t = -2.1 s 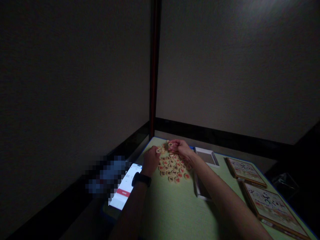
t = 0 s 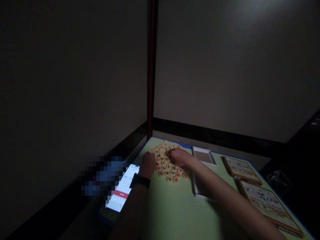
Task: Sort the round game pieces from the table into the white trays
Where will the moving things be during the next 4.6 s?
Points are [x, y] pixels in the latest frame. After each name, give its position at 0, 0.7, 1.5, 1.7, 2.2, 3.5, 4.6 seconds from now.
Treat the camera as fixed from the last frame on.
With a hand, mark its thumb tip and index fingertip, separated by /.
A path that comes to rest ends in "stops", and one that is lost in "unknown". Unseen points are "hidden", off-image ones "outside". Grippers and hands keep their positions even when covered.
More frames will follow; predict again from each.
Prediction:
left hand: [151, 160]/[154, 160] [171, 156]/[172, 148] [162, 155]/[165, 153] [163, 156]/[166, 155] [166, 160]/[167, 156] [164, 157]/[167, 157] [163, 161]/[168, 160]
right hand: [174, 160]/[169, 161] [169, 151]/[169, 147] [175, 157]/[169, 159] [176, 157]/[170, 158] [176, 159]/[172, 162] [189, 152]/[186, 154] unknown

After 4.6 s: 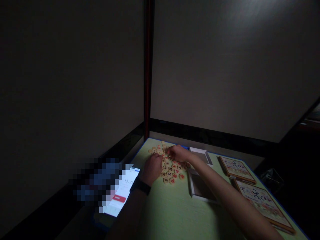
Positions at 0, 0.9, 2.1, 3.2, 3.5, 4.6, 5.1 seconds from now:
round wooden game piece: hidden hidden [180, 155] [178, 153] [173, 155] hidden hidden
left hand: [159, 162]/[164, 161] [148, 153]/[152, 152] [171, 154]/[176, 154] unknown

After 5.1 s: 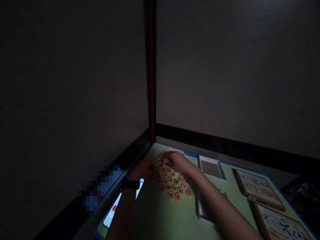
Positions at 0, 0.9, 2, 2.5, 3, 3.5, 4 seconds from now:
left hand: [152, 174]/[152, 172] [144, 161]/[149, 160] [149, 158]/[150, 159] unknown
right hand: [168, 163]/[162, 160] [155, 163]/[152, 162] [191, 161]/[186, 161] [189, 162]/[184, 163] [189, 164]/[183, 166] [189, 163]/[183, 165] [184, 165]/[179, 167]

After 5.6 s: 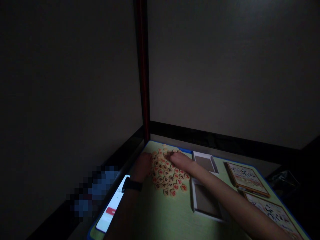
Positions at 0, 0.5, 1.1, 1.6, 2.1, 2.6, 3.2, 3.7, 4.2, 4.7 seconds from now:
left hand: [151, 158]/[152, 161] [153, 159]/[155, 160] [155, 161]/[158, 161] [155, 159]/[158, 160] [158, 158]/[161, 157] [171, 158]/[172, 153] [166, 159]/[168, 156] [168, 159]/[172, 154] [157, 153]/[159, 147] [154, 156]/[158, 152]
right hand: [173, 160]/[168, 161] [177, 162]/[170, 164] [182, 152]/[178, 154] [179, 159]/[174, 157] [174, 157]/[172, 155] [171, 154]/[170, 155] [182, 155]/[178, 157] [167, 156]/[165, 153] [180, 159]/[175, 160] [168, 158]/[164, 156]

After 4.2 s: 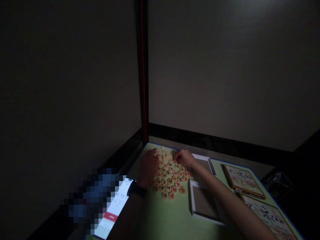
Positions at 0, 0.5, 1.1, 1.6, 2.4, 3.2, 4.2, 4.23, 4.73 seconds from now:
left hand: [156, 155]/[157, 149] [152, 159]/[156, 154] [155, 157]/[159, 154] [160, 157]/[163, 154] [161, 157]/[161, 154] [152, 151]/[154, 152] [156, 153]/[157, 154] stops
right hand: [178, 161]/[173, 162] [167, 160]/[162, 159] [164, 158]/[159, 155] [163, 159]/[161, 157] [163, 156]/[161, 157] [179, 154]/[179, 152] [175, 153]/[172, 155] stops

